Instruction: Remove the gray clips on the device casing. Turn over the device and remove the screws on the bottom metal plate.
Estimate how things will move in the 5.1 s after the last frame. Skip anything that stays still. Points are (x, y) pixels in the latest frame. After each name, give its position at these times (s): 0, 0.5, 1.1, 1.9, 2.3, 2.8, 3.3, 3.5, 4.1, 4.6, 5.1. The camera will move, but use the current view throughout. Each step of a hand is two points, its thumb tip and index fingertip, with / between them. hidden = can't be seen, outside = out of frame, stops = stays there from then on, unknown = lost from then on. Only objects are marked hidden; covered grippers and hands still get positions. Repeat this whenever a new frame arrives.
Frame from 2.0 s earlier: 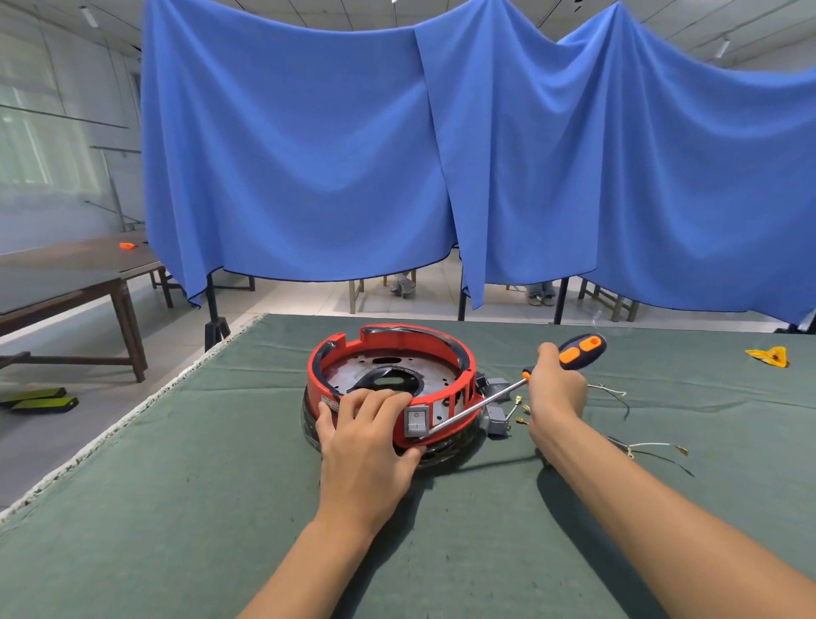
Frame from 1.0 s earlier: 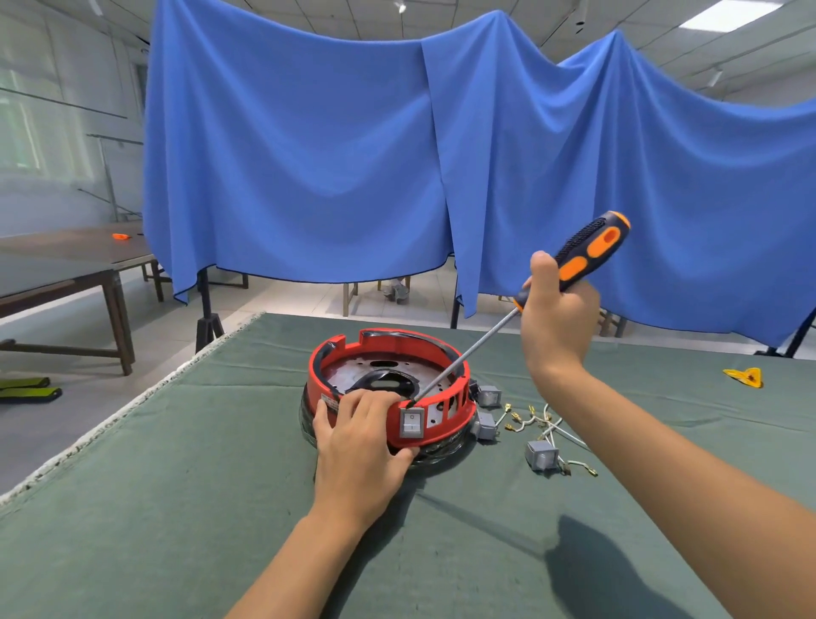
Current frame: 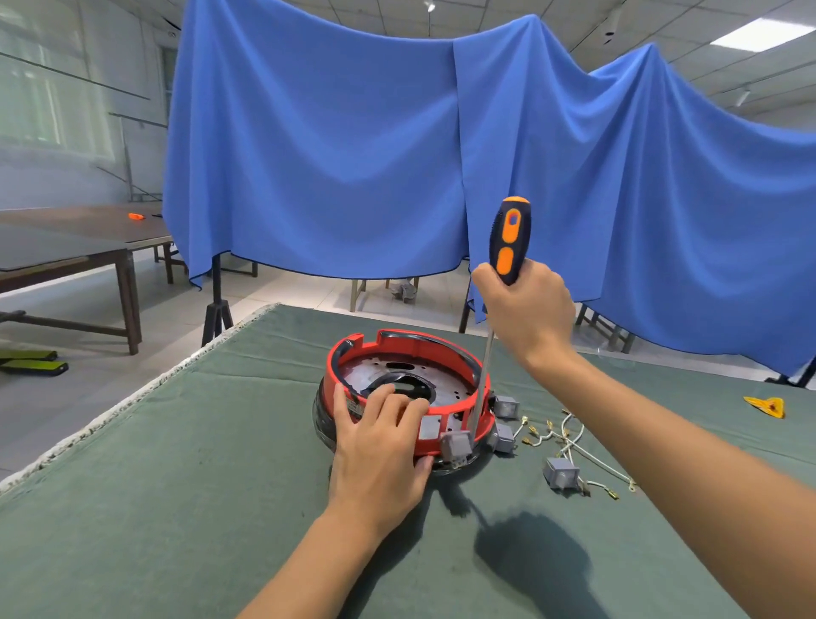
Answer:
black and orange screwdriver: (496, 306) (532, 367) (582, 373) (541, 388) (557, 427) (575, 406) (560, 396) (549, 411) (554, 390) (551, 383) (514, 360)
round red device with metal plate: (404, 393) (404, 393) (404, 393) (404, 393) (409, 394) (414, 369) (410, 394) (416, 417) (427, 413) (459, 465) (463, 467)
gray square clip: (456, 445) (459, 517) (456, 448) (507, 389) (520, 406) (534, 425) hidden hidden hidden hidden hidden
left hand: (428, 470)/(424, 413) (451, 476)/(447, 485) (493, 453)/(456, 473) (509, 406)/(502, 367) (450, 429)/(444, 409) (434, 359)/(421, 366) (320, 377)/(348, 364) (328, 403)/(356, 393) (343, 396)/(337, 384) (376, 387)/(383, 407) (371, 395)/(383, 409)
right hand: (484, 269)/(506, 301) (542, 319)/(539, 359) (585, 335)/(578, 353) (507, 397)/(528, 380) (551, 441)/(542, 422) (550, 413)/(556, 401) (513, 382)/(535, 386) (507, 399)/(522, 398) (519, 385)/(522, 385) (550, 350)/(543, 364) (511, 322)/(509, 351)

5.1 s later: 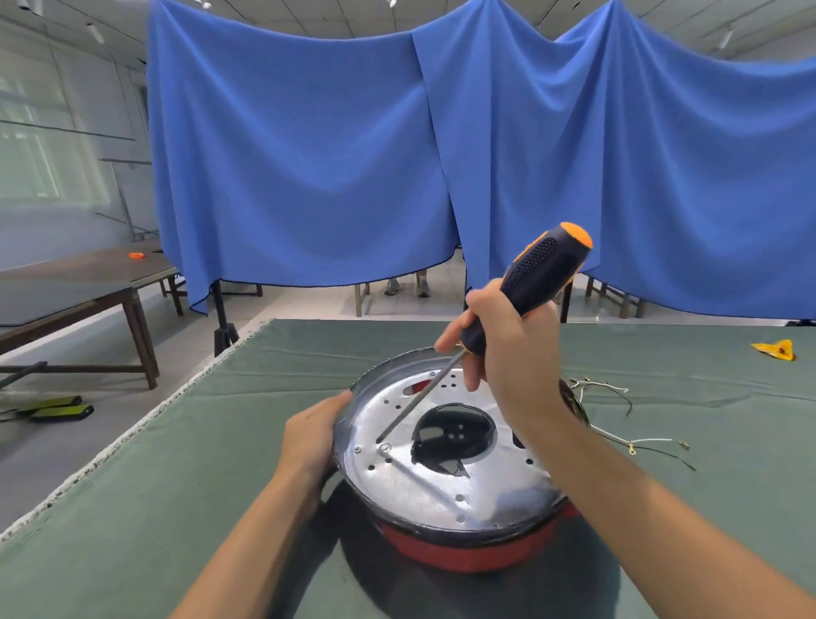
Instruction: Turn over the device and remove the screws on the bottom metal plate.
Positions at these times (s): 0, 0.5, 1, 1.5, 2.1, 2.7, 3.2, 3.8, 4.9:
black and orange screwdriver: (474, 340) (405, 314) (402, 305) (376, 306) (339, 301) (332, 305) (340, 294) (350, 302) (438, 284)
round red device with metal plate: (459, 453) (459, 451) (456, 451) (455, 451) (456, 445) (454, 445) (445, 461) (450, 469) (462, 470)
small metal screw: (360, 449) (360, 449) (360, 449) (360, 449) (360, 449) (354, 457) (339, 449) (344, 446) (421, 405)
left hand: (356, 395)/(370, 406) (356, 392)/(370, 408) (354, 394)/(368, 409) (354, 393)/(366, 412) (357, 398)/(358, 412) (357, 402)/(354, 421) (359, 393)/(366, 414) (322, 439)/(327, 454) (391, 390)/(390, 395)
right hand: (467, 302)/(467, 332) (395, 275)/(415, 297) (392, 265)/(411, 286) (358, 273)/(378, 294) (276, 272)/(276, 254) (283, 237)/(315, 238) (308, 219)/(336, 200) (328, 214)/(362, 221) (430, 206)/(454, 215)

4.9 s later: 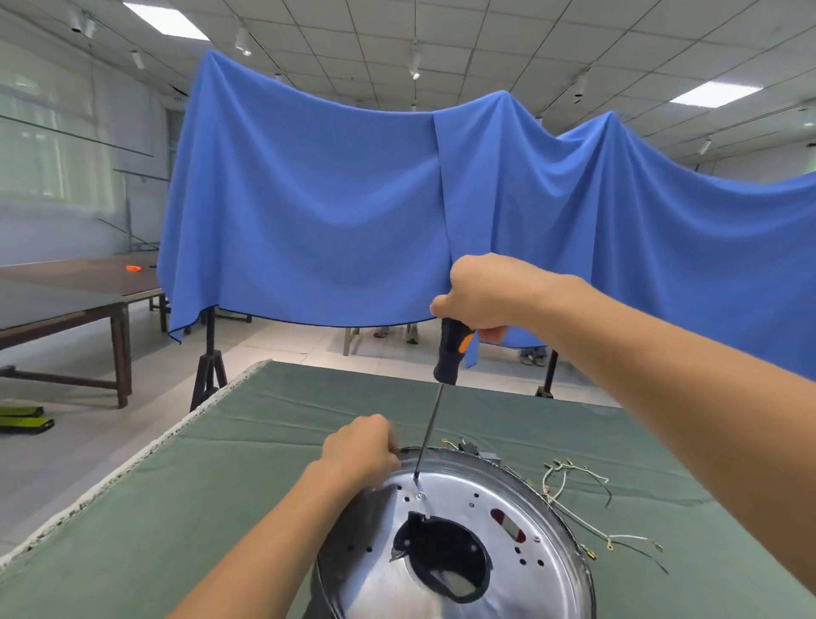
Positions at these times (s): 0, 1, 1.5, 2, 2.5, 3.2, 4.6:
black and orange screwdriver: (446, 371) (412, 364) (395, 364) (405, 366) (413, 368) (407, 373) (418, 376)
round red device with metal plate: (449, 553) (407, 547) stops
small metal screw: (416, 480) (394, 472) stops
left hand: (385, 458)/(385, 463) (361, 452)/(370, 429) (383, 458)/(390, 445) (379, 460)/(387, 453) (385, 458)/(391, 452) stops
right hand: (446, 300)/(468, 314) (399, 297)/(427, 304) (382, 293)/(399, 306) (397, 311)/(403, 311) (405, 328)/(415, 319) (396, 333)/(406, 307) (391, 319)/(431, 320)

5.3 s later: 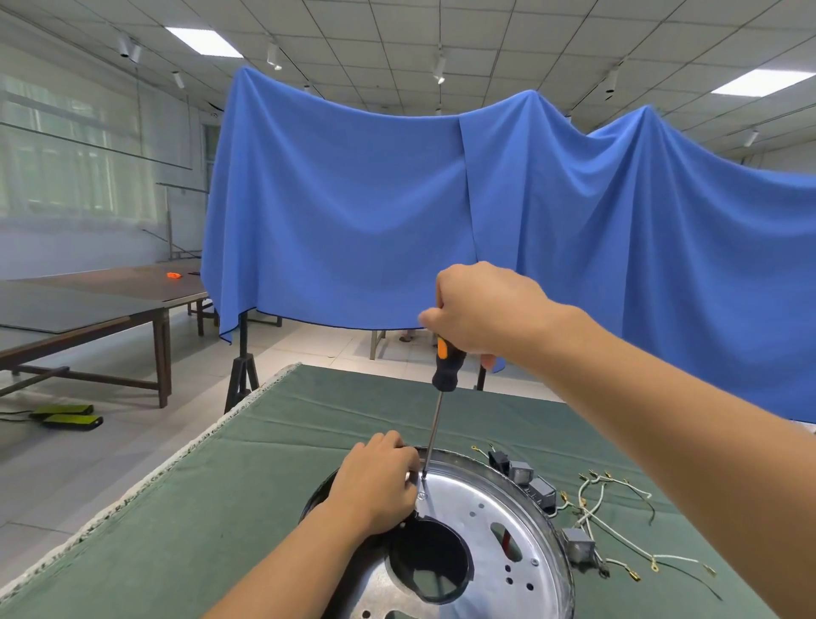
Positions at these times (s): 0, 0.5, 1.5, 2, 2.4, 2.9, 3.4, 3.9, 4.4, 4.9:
black and orange screwdriver: (445, 380) (441, 381) (471, 357) (463, 403) (428, 450) (400, 455) (402, 453) (401, 453) (415, 438) (446, 400)
round red device with metal plate: (435, 555) (435, 553) (433, 553) (432, 552) (432, 555) (439, 563) (441, 556) (440, 558) (442, 555) (423, 509)
small metal screw: (423, 477) (422, 472) (422, 458) hidden hidden hidden hidden hidden hidden hidden
left hand: (417, 467)/(420, 456) (417, 468)/(427, 452) (425, 461)/(430, 462) (414, 430)/(412, 438) (388, 414)/(388, 429) (266, 469)/(271, 451) (277, 461)/(284, 461) (266, 463)/(256, 451) (341, 481)/(342, 484) (311, 462)/(319, 437)
right hand: (426, 317)/(447, 325) (411, 330)/(433, 306) (469, 290)/(482, 284) (467, 389)/(487, 378) (429, 461)/(443, 450) (398, 478)/(409, 469) (398, 487)/(412, 477) (397, 486)/(412, 477) (426, 445)/(439, 436) (483, 380)/(495, 381)

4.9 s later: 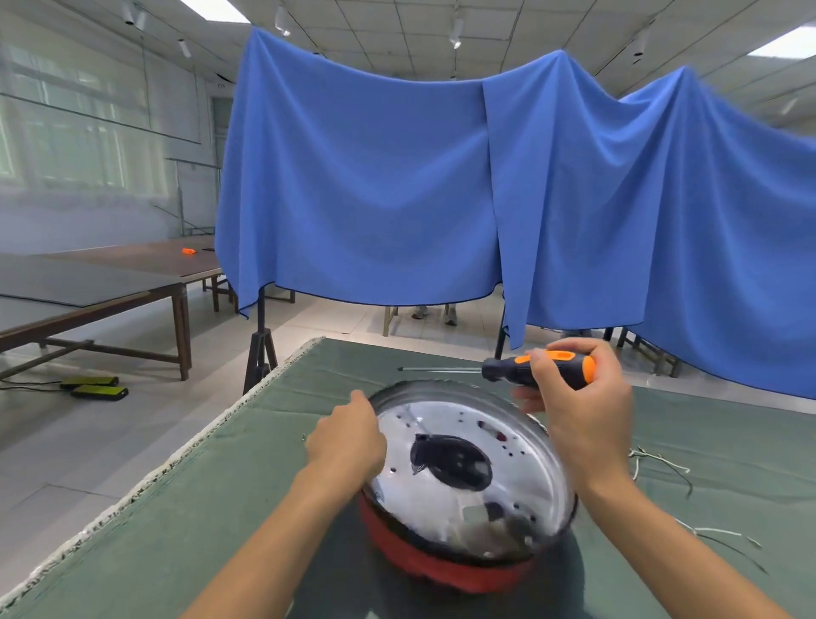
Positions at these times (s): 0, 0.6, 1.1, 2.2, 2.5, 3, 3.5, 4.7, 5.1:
black and orange screwdriver: (495, 370) (509, 389) (500, 407) (546, 419) (540, 427) (537, 427) (528, 420) (456, 319) (453, 324)
round red device with metal plate: (464, 479) (465, 494) (457, 519) (471, 517) (472, 516) (474, 517) (475, 518) (480, 510) (481, 504)
left hand: (352, 431)/(356, 407) (371, 431)/(382, 388) (401, 420)/(401, 405) (426, 445)/(438, 434) (424, 440)/(445, 437) (429, 444)/(449, 441) (429, 446)/(443, 446) (433, 448)/(440, 446) (413, 407)/(417, 396)
right hand: (534, 350)/(548, 351) (529, 375)/(564, 379) (533, 399)/(526, 399) (572, 399)/(568, 404) (564, 406)/(559, 407) (557, 405)/(554, 408) (545, 397)/(544, 403) (450, 250)/(476, 250) (452, 255)/(465, 262)

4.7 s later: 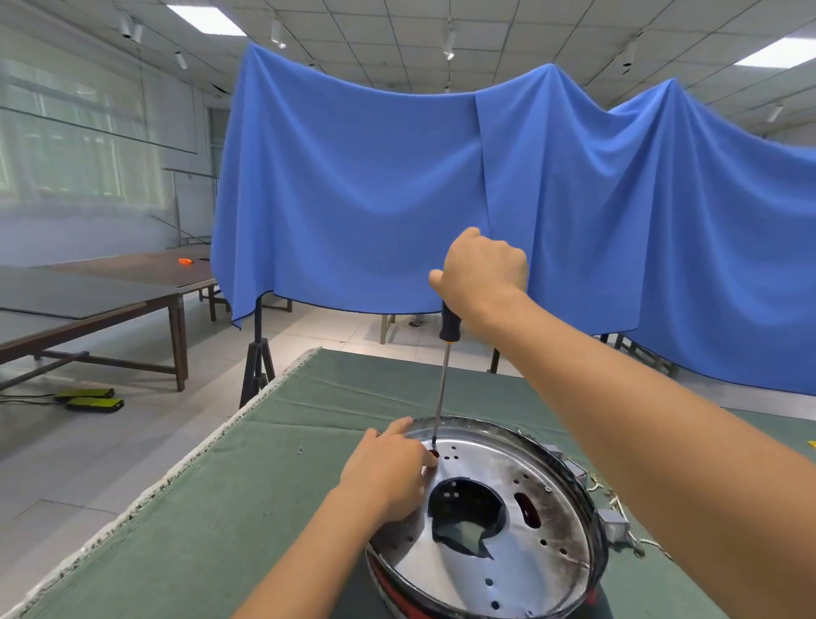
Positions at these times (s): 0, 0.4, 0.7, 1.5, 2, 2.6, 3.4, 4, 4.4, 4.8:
left hand: (429, 460)/(436, 457) (409, 418)/(413, 408) (433, 445)/(409, 417) (429, 445)/(410, 421) stops
right hand: (443, 264)/(468, 265) (445, 270)/(458, 277) (427, 282)/(450, 285) (441, 268)/(458, 278) (456, 277)/(457, 288) (435, 279)/(422, 274) (453, 280)/(449, 275) (457, 279)/(455, 279) (461, 284)/(454, 283) (448, 285)/(466, 287)

